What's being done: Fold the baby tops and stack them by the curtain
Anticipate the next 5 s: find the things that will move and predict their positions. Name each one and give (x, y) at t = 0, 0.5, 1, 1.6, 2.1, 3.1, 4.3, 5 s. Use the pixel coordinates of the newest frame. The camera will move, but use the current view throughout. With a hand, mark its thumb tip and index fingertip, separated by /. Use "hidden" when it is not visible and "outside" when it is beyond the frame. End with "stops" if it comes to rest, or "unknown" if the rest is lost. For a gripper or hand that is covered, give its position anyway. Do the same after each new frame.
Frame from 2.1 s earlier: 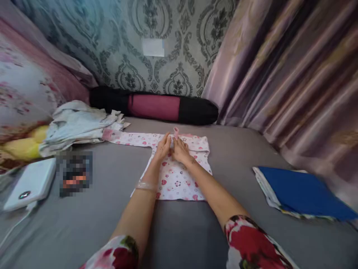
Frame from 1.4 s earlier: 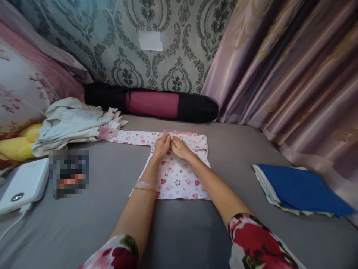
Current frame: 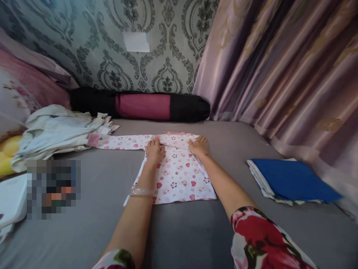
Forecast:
white baby top with pink print: (177, 167) (177, 167) (177, 166) (175, 166) (174, 166) (173, 166) (167, 168) (169, 164)
left hand: (163, 146)/(158, 138) (163, 147)/(159, 140) (166, 147)/(165, 142) (161, 145)/(162, 139) (150, 142)/(152, 136) (130, 147)/(123, 145) (110, 154)/(104, 153) (128, 143)/(125, 141)
right hand: (191, 140)/(201, 137) (190, 141)/(195, 136) (183, 141)/(186, 135) (175, 140)/(178, 134) (159, 141)/(161, 135) (143, 143)/(147, 137) (109, 132)/(107, 133) (164, 122)/(160, 123)

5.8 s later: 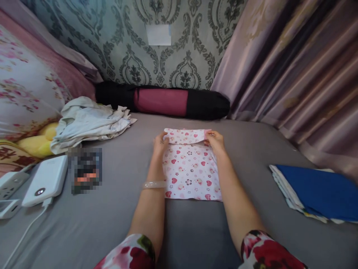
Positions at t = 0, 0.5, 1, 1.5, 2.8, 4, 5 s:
left hand: (166, 136)/(165, 133) (168, 139)/(168, 137) (180, 141)/(182, 135) (182, 140)/(178, 134) (181, 137)/(176, 131) (185, 142)/(184, 134) (177, 141)/(175, 133)
right hand: (206, 134)/(206, 133) (209, 140)/(208, 140) (182, 141)/(181, 136) (193, 140)/(198, 134) (201, 137)/(206, 133) (195, 139)/(195, 133) (196, 143)/(198, 135)

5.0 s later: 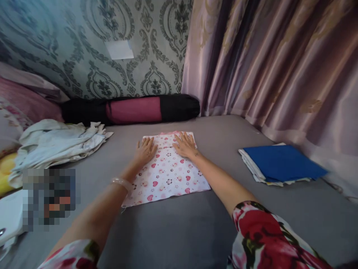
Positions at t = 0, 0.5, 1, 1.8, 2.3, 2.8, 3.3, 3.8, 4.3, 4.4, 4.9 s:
white baby top with pink print: (168, 164) (167, 163) (169, 163) (168, 164) (167, 163) (169, 165) (169, 167) (168, 162) (167, 155) (168, 153) (168, 147)
left hand: (156, 145)/(153, 138) (149, 146)/(142, 140) (145, 155)/(141, 158) (143, 155)/(137, 153) (165, 161)/(167, 157) (142, 174)/(137, 167) (141, 200)/(137, 177) (137, 191)/(137, 177) (138, 156)/(137, 158) (138, 153)/(137, 155) (140, 138)/(140, 137)
right hand: (173, 144)/(175, 136) (185, 137)/(184, 133) (192, 148)/(196, 148) (196, 148)/(197, 146) (168, 162)/(168, 155) (201, 166)/(202, 163) (204, 181)/(202, 174) (202, 178)/(197, 169) (196, 150)/(195, 152) (196, 148)/(194, 149) (192, 139)/(192, 139)

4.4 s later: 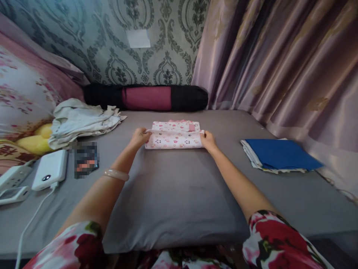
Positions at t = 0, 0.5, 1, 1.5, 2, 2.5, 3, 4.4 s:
left hand: (150, 133)/(149, 135) (152, 121)/(151, 121) (154, 119)/(153, 119) (156, 120)/(151, 124) (154, 134)/(153, 129) (159, 131)/(157, 129) (170, 128)/(170, 124) (160, 130)/(156, 125)
right hand: (201, 134)/(199, 136) (198, 126)/(198, 127) (196, 122)/(198, 123) (196, 124)/(198, 125) (197, 130)/(199, 130) (195, 127)/(196, 125) (172, 130)/(171, 124) (188, 126)/(193, 123)

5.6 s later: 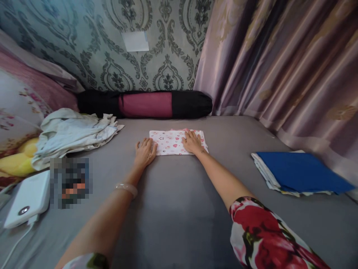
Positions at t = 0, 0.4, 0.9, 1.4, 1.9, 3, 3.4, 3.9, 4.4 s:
left hand: (156, 145)/(154, 140) (152, 145)/(154, 141) (152, 145)/(154, 142) (152, 145)/(153, 141) (150, 144)/(151, 142) (143, 140)/(146, 140) (144, 141)/(147, 141) (158, 146)/(159, 140) (160, 148)/(160, 140)
right hand: (183, 138)/(185, 132) (180, 136)/(184, 130) (169, 138)/(172, 132) (162, 138)/(166, 132) (158, 139)/(161, 132) (149, 140)/(149, 135) (148, 144)/(149, 138) (160, 140)/(161, 134) (170, 138)/(172, 132)

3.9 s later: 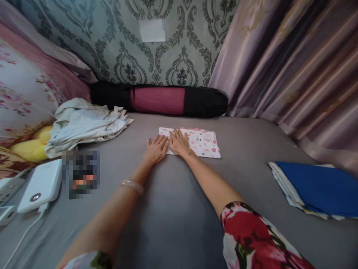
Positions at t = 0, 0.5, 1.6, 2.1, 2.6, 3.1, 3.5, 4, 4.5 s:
white baby top with pink print: (188, 142) (188, 142) (188, 142) (188, 142) (188, 142) (186, 143) (186, 143) (192, 130) (193, 159)
left hand: (167, 145)/(168, 138) (169, 147)/(169, 138) (169, 147)/(168, 138) (170, 146)/(170, 138) (173, 131)/(172, 132) (170, 132)/(171, 131) (170, 132)/(170, 131) (168, 117)/(169, 117) (161, 158)/(167, 157)
right hand: (170, 138)/(170, 131) (180, 137)/(182, 130) (204, 137)/(208, 132) (205, 136)/(208, 135) (207, 133)/(207, 131) (210, 137)/(207, 132) (209, 135)/(208, 131) (225, 123)/(221, 120) (230, 168)/(219, 166)

